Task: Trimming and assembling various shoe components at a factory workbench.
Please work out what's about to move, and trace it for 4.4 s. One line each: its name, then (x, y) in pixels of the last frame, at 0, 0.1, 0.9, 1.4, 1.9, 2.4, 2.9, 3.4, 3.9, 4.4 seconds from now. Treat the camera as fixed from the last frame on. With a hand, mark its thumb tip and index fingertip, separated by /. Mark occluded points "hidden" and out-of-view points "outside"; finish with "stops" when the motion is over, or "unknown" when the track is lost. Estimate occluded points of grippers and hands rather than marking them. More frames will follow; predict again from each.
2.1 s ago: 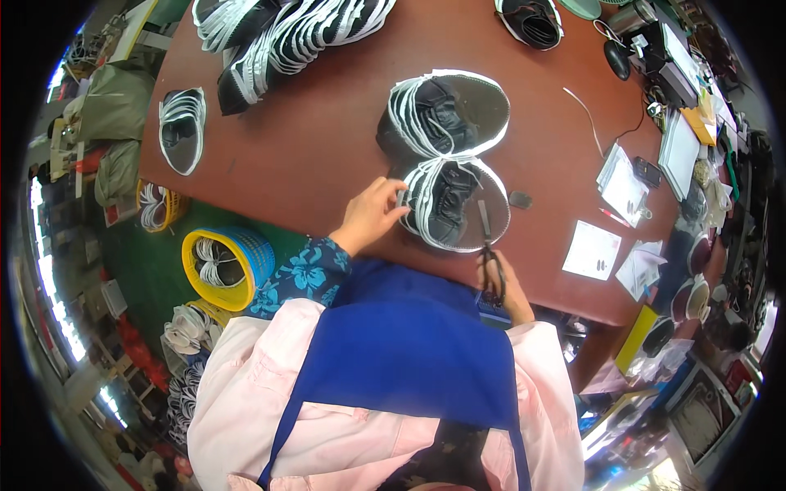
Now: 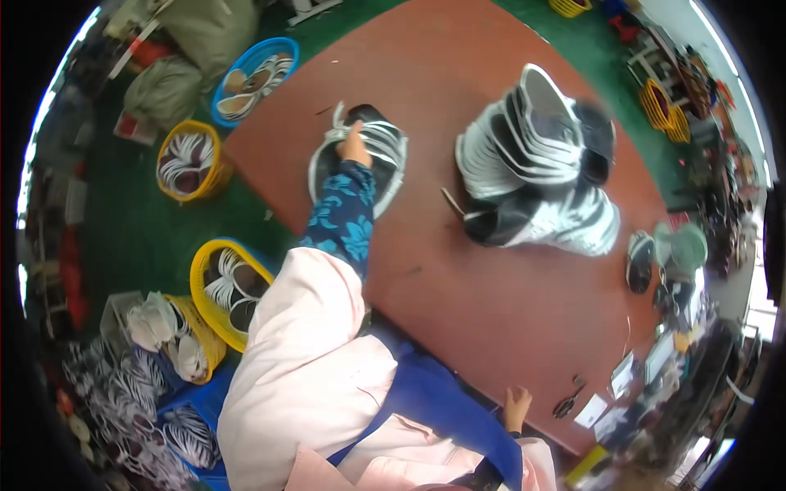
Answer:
black-handled scissors: (569, 401) (569, 401) (569, 401) (569, 401) (569, 401) (569, 401) (569, 401) (566, 404) (560, 405) (550, 408)
bundle of black white-edged shoe uppers: (362, 157) (375, 155) (555, 352) (557, 356) (566, 353) (589, 380) (531, 345) (546, 353) stops
white fabric tie strip: (338, 120) (352, 117) (543, 385) (569, 386) (571, 372) (573, 389) (620, 331) (589, 344) stops
left hand: (373, 126)/(371, 131) (385, 128)/(384, 134) (516, 383)/(519, 366) (521, 388)/(526, 372) (532, 387)/(541, 370) (567, 385)/(568, 369) (494, 351)/(498, 348) (517, 375)/(524, 375) (523, 371)/(524, 371) (531, 368)/(531, 368)
right hand: (508, 394)/(518, 390) (500, 398)/(507, 396) (556, 381)/(549, 388) (598, 386)/(592, 395) (550, 383)/(552, 375) (606, 405)/(598, 406) (609, 376)/(610, 372) (549, 404)/(558, 403) (554, 407)/(558, 412) (526, 415)/(537, 408)

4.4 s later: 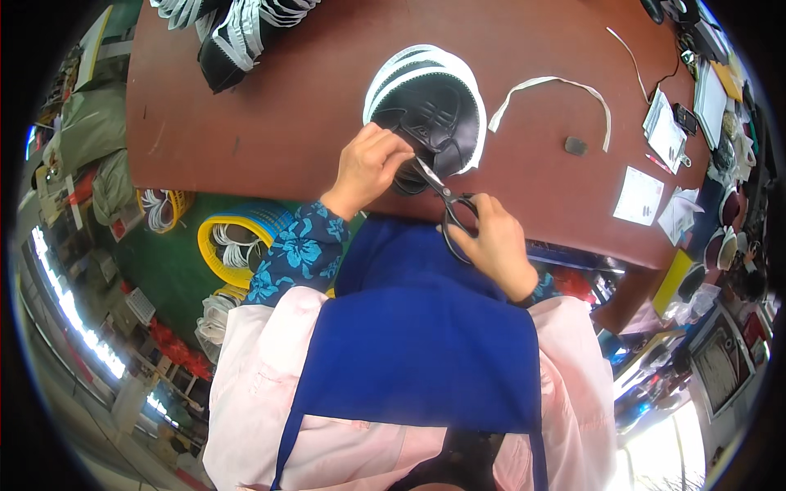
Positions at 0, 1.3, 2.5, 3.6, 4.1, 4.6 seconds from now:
black-handled scissors: (452, 206) (578, 198) stops
small grey rubber block: (575, 145) (556, 135) (503, 136) (527, 155) stops
left hand: (409, 153)/(406, 153) (431, 138)/(414, 171) (418, 134)/(409, 163) (348, 195)/(352, 186) (366, 212)/(356, 189) (356, 205)/(348, 191)
right hand: (455, 227)/(477, 209) (550, 138)/(561, 132) (499, 138)/(502, 145) (453, 140)/(451, 138) (464, 131)/(468, 133) (468, 129)/(472, 124)

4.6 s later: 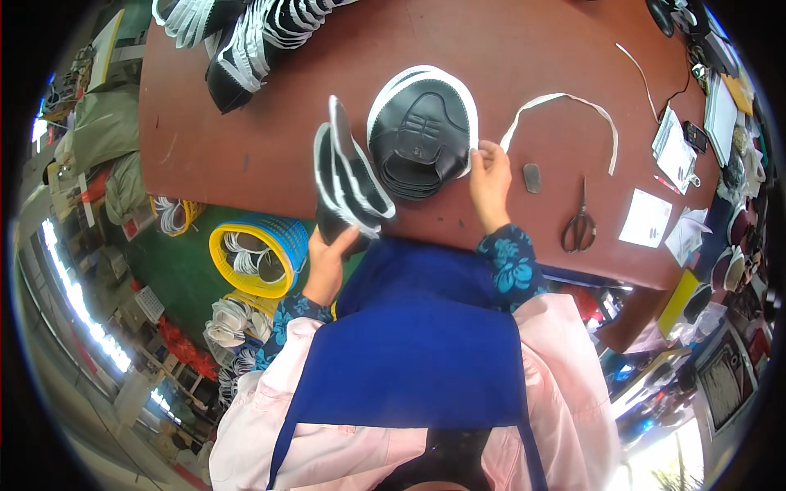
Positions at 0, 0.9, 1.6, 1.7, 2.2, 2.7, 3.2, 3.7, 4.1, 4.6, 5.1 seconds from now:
bundle of black white-edged shoe uppers: (421, 133) (424, 132) (430, 118) (430, 118) (340, 130) (342, 150) (343, 133) (438, 212) (431, 198) (433, 198) (437, 194)
white fabric tie strip: (569, 96) (569, 96) (569, 96) (569, 96) (569, 96) (569, 96) (566, 94) (494, 141) (464, 163) (351, 147) (371, 149)
small bunch of black shoe uppers: (348, 176) (339, 174) (376, 158) (345, 165) hidden hidden hidden hidden hidden hidden hidden
left hand: (359, 229)/(352, 214) (341, 219)/(336, 206) (386, 225)/(378, 202) (356, 218)/(351, 201) (368, 195)/(355, 181) (386, 242)/(375, 228) (373, 207)/(358, 179) (403, 218)/(416, 187) (378, 176)/(405, 187) (351, 172)/(346, 170) (371, 165)/(372, 147)
right hand: (473, 152)/(478, 147) (479, 149)/(479, 146) (442, 162)/(435, 165) (472, 150)/(464, 149) (486, 151)/(477, 144) (403, 175)/(394, 175) (515, 114)/(519, 123) (444, 196)/(435, 189) (504, 125)/(492, 127) (375, 146)/(386, 145) (381, 154)/(400, 171)

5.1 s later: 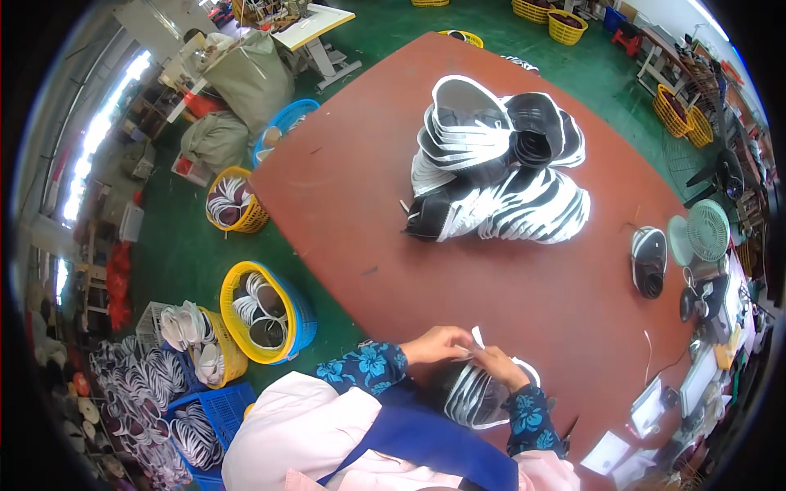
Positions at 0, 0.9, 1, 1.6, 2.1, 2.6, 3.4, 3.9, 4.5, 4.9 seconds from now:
bundle of black white-edged shoe uppers: (485, 390) (484, 388) (486, 389) (487, 386) (487, 389) (490, 385) (488, 380) (540, 396) (530, 391) (491, 393)
white fabric tie strip: (476, 340) (475, 352) (474, 355) (483, 339) (477, 357) (485, 354) (492, 367) hidden hidden hidden
red pen: (633, 428) (633, 428) (633, 428) (633, 428) (633, 428) (633, 428) (633, 428) (635, 431) (617, 448) (633, 423)
left hand: (469, 350)/(475, 338) (466, 352)/(465, 357) (459, 352)/(454, 353) (475, 353)/(474, 349) (467, 355)/(467, 360) (469, 352)/(473, 353) (469, 363)/(468, 341) (519, 388)/(533, 359) (502, 394)/(506, 363) (458, 398)/(460, 373)
right hand: (475, 346)/(473, 362) (487, 364)/(490, 353) (488, 373)/(493, 368) (471, 357)/(468, 357) (479, 361)/(478, 358) (478, 367)/(478, 360) (568, 440)/(569, 437) (625, 415)/(614, 423) (597, 436)/(598, 436) (615, 429)/(613, 420)

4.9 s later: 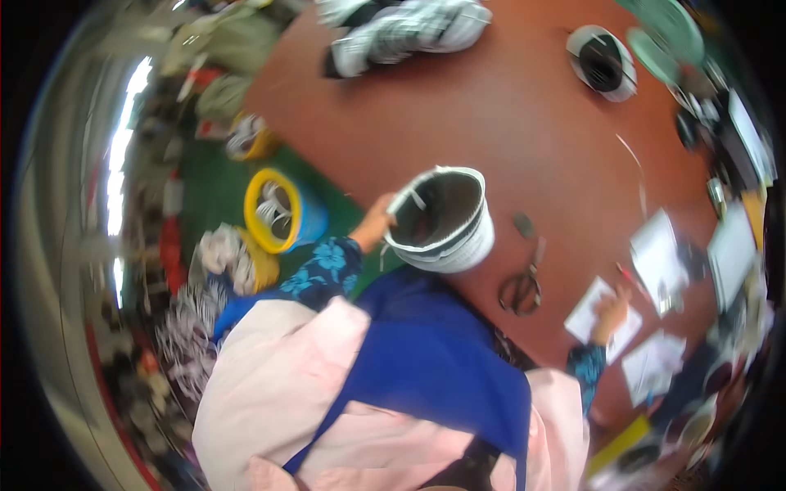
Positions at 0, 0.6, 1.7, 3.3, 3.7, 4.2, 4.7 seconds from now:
bundle of black white-edged shoe uppers: (440, 221) (248, 219) hidden hidden hidden hidden hidden
bundle of black white-edged shoe uppers: (359, 52) (359, 52) (337, 103) (422, 162) (448, 196) (447, 189) (472, 182)
long white fabric tie strip: hidden hidden (358, 146) (695, 282) (579, 188) (568, 170) (568, 170)
left hand: (397, 220)/(399, 197) (273, 201)/(283, 204) (306, 98)/(331, 101) (403, 210)/(419, 188) (418, 251)/(426, 231) (420, 242)/(423, 228) (391, 226)/(405, 227)
right hand: (621, 297)/(620, 285) (610, 251)/(605, 251) (374, 154)/(381, 140) (686, 366)/(682, 351) (585, 208)/(598, 208) (474, 233)/(472, 233) (447, 223)/(439, 220)

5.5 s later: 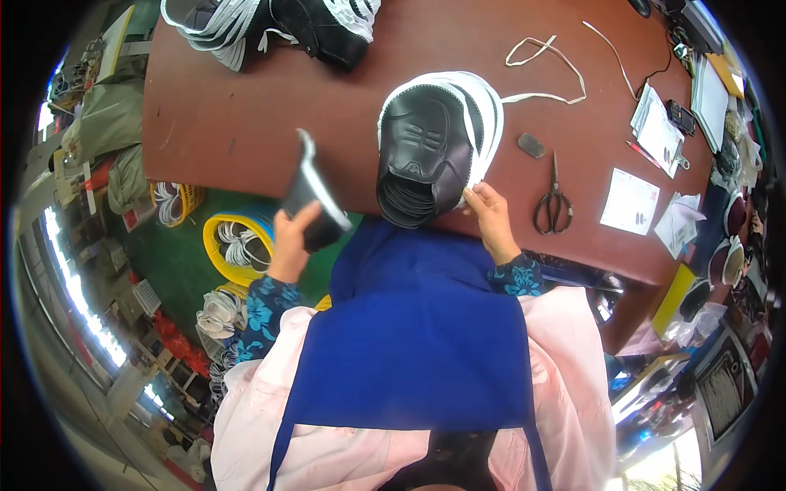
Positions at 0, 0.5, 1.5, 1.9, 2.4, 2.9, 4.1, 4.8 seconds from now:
small grey rubber block: (531, 145) (531, 145) (531, 145) (531, 145) (531, 145) (531, 145) (531, 145) (433, 167)
bundle of black white-edged shoe uppers: (436, 147) (436, 143) (439, 140) (457, 128) (461, 124) (462, 128) (462, 125) (452, 119)
small bunch of black shoe uppers: (314, 196) (344, 181) (340, 174) (396, 162) (404, 148) (400, 150) (398, 153) (384, 151)
left hand: (318, 205)/(318, 196) (357, 210)/(357, 197) (347, 213)/(346, 197) (412, 226)/(409, 200) (427, 208)/(426, 182) (419, 213)/(411, 185) (413, 201)/(412, 173) (385, 176)/(395, 166)
right hand: (467, 191)/(465, 195) (460, 190)/(457, 193) (477, 170)/(481, 169) (457, 183)/(476, 176) (452, 187)/(467, 175) (454, 193)/(457, 193) (444, 166)/(452, 156) (435, 164)/(450, 166)

